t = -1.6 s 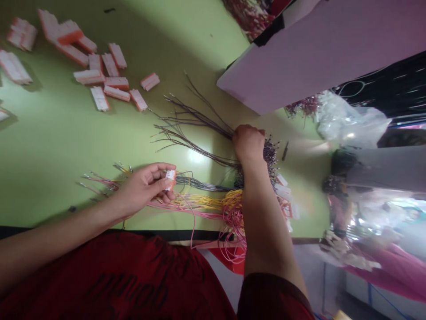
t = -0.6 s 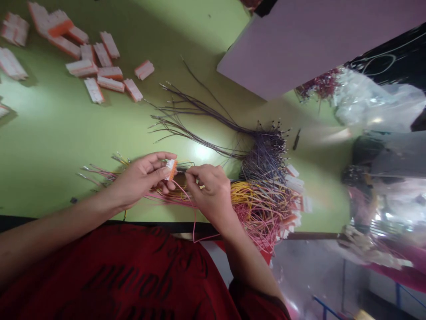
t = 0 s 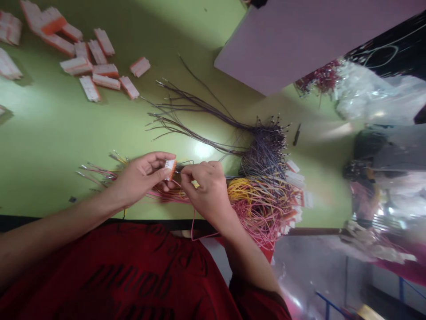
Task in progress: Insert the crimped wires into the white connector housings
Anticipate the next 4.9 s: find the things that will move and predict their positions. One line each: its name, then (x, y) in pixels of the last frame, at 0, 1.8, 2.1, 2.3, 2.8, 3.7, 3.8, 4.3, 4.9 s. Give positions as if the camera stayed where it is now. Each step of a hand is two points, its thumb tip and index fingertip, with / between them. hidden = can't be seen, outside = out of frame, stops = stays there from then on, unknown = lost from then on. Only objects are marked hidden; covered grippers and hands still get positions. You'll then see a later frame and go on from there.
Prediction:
white and orange connector housing: hidden hidden hidden (46, 147) (83, 180) (159, 194) (159, 195) (149, 191) (152, 196)
white and orange connector housing: hidden hidden hidden (34, 162) (58, 174) (131, 188) (133, 192) (132, 186) (136, 190)
white and orange connector housing: hidden hidden hidden (36, 182) (61, 197) (103, 206) (107, 207) (127, 212) (132, 215)
pink crimped wire: hidden hidden hidden hidden (159, 244) (152, 208) (160, 208) (164, 205) (157, 210)

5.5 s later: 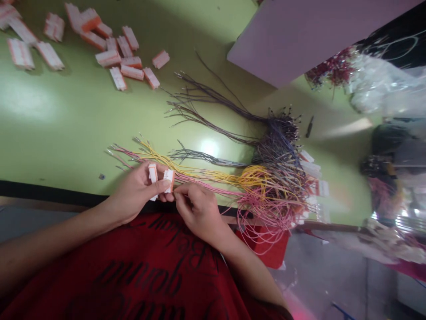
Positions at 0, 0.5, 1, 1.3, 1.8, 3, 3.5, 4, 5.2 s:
white and orange connector housing: (169, 181) (166, 181) (169, 173) (173, 165) (175, 169) (182, 174) (183, 176) (185, 174) (188, 164)
white and orange connector housing: (152, 172) (158, 176) (163, 166) (166, 157) (168, 161) (174, 168) (175, 169) (177, 167) (180, 157)
white and orange connector housing: (154, 196) (153, 193) (152, 190) (155, 180) (156, 181) hidden hidden (167, 188) (172, 177)
pink crimped wire: (174, 191) (188, 215) (197, 207) (198, 197) (196, 200) (202, 207) (203, 209) (209, 210) (210, 197)
yellow crimped wire: hidden (187, 172) (186, 172) (191, 162) (188, 166) (198, 173) (206, 180) (202, 173) (199, 163)
grey crimped wire: hidden hidden hidden hidden hidden hidden (216, 158) (204, 156) (200, 159)
left hand: (175, 178)/(165, 173) (171, 185)/(175, 174) (177, 172)/(175, 164) (179, 165)/(175, 156) (180, 167)/(177, 159) (187, 175)/(182, 167) (188, 178)/(185, 171) (194, 174)/(185, 166) (195, 163)/(188, 156)
right hand: (180, 190)/(172, 199) (198, 167)/(195, 173) (182, 174)/(182, 180) (197, 165)/(192, 168) (195, 165)/(190, 172) (205, 165)/(201, 171) (234, 164)/(230, 166) (210, 160)/(206, 162) (207, 160)/(202, 169)

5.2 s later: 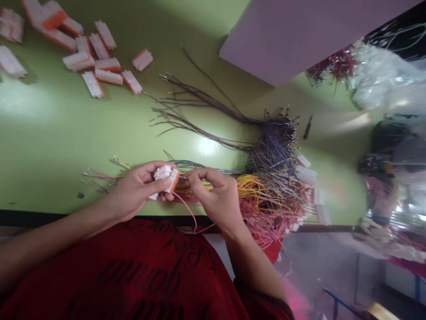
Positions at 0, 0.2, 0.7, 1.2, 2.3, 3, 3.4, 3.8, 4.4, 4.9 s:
white and orange connector housing: (172, 180) (172, 181) (172, 181) (172, 181) (174, 153) (175, 160) stops
white and orange connector housing: (162, 172) (162, 172) (162, 173) (162, 173) (163, 146) (167, 153) (168, 156) (167, 152) stops
white and orange connector housing: (154, 196) (154, 196) (154, 195) hidden (156, 170) (159, 177) stops
pink crimped wire: (194, 218) (194, 217) (194, 219) (192, 218) (195, 195) (195, 199) (197, 201) (194, 186) (194, 192) (195, 196)
yellow crimped wire: (184, 179) (184, 177) hidden hidden (200, 158) (200, 168) (201, 170) (190, 163) stops
grey crimped wire: (184, 173) (184, 173) (180, 174) (182, 174) (192, 149) (193, 160) (195, 161) hidden hidden hidden
brown crimped wire: hidden hidden hidden hidden (201, 134) (213, 135) (216, 138) (191, 156) (191, 161) (189, 160)
left hand: (178, 181)/(173, 169) (177, 179)/(173, 169) (177, 180)/(173, 169) (178, 181)/(175, 170) (181, 151)/(176, 145) (182, 160)/(179, 154) (183, 164)/(179, 156) (185, 159)/(178, 153) stops
right hand: (193, 175)/(187, 185) (193, 174)/(187, 182) (183, 174)/(181, 183) (183, 176)/(182, 182) (215, 136)/(210, 140) (233, 143)/(229, 144) (237, 147)/(231, 151) (193, 161)/(190, 165) (199, 164)/(193, 167) (196, 163)/(188, 167)

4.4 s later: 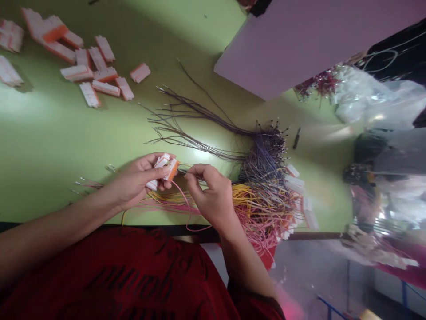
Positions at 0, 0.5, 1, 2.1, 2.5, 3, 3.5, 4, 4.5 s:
pink crimped wire: (186, 203) (187, 206) (187, 224) (187, 228) (189, 214) (187, 225) (187, 204) (188, 214) (186, 225)
yellow crimped wire: (182, 172) (181, 173) (169, 197) (170, 198) (181, 186) (179, 193) (177, 201) hidden hidden
dark purple crimped wire: (201, 88) (201, 88) (201, 88) (201, 88) (200, 87) (179, 173) (188, 177) (181, 175) (177, 176)
right hand: (192, 174)/(186, 176) (190, 173)/(181, 177) (181, 173)/(177, 176) (180, 175)/(180, 180) (228, 110)/(223, 111) (189, 167)/(184, 169) (194, 178)/(187, 181) (186, 173)/(182, 179) (181, 175)/(176, 178)

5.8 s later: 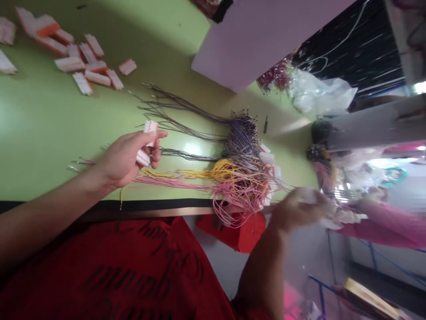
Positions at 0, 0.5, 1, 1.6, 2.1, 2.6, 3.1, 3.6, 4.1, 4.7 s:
white and orange connector housing: (150, 132) (115, 148) (119, 153) (134, 169) (136, 170) (142, 173) (144, 180) (140, 188) (144, 177) (148, 165)
white and orange connector housing: (143, 158) (111, 176) (101, 174) (115, 191) (119, 190) (124, 193) hidden hidden hidden (131, 182)
pink crimped wire: hidden (169, 185) (135, 220) (146, 186) (153, 180) (151, 185) (151, 191) (161, 209) (161, 206) (164, 182)
yellow crimped wire: hidden hidden hidden hidden hidden hidden hidden (165, 175) (130, 168) (161, 164)
left hand: (158, 133)/(166, 135) (127, 151)/(124, 152) (123, 157)/(122, 150) (137, 170)/(136, 156) (139, 172)/(141, 159) (144, 177)/(145, 164) (150, 183)/(145, 172) (144, 194)/(146, 183) (156, 185)/(152, 187) (151, 165)/(152, 157)
right hand: (283, 183)/(287, 176) (194, 191)/(188, 189) (152, 246)/(144, 246) (155, 189)/(149, 194) (158, 181)/(151, 183) (158, 185)/(153, 194) (155, 192)/(149, 198) (181, 172)/(178, 177) (137, 170)/(128, 169) (167, 165)/(162, 167)

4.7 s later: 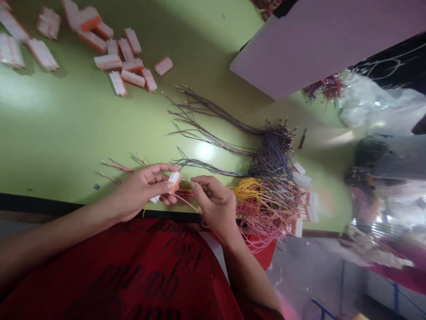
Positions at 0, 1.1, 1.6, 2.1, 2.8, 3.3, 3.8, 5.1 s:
white and orange connector housing: (174, 181) (182, 192) (184, 187) (184, 188) (186, 188) (192, 184) (188, 170) (188, 172)
white and orange connector housing: (155, 198) hidden hidden hidden hidden hidden (171, 187) (171, 186)
pink crimped wire: (189, 204) (194, 215) (201, 213) (203, 218) (207, 224) (210, 223) (207, 217) (209, 209)
yellow crimped wire: (187, 181) (189, 187) (196, 182) (207, 197) (209, 201) (212, 197) (195, 187) (199, 192)
grey crimped wire: hidden hidden hidden (198, 163) (206, 165) (206, 164) (196, 176) (197, 167)
left hand: (178, 184)/(178, 171) (187, 197)/(186, 184) (192, 191)/(187, 179) (191, 194)/(187, 182) (194, 194)/(189, 182) (197, 187)/(191, 160) (196, 175)/(195, 160) (195, 175)/(194, 163)
right hand: (193, 183)/(188, 185) (191, 186)/(191, 193) (202, 176)/(198, 182) (212, 170)/(207, 173) (220, 167)/(214, 167) (221, 165)/(216, 169) (198, 179)/(192, 179) (203, 168)/(199, 176)

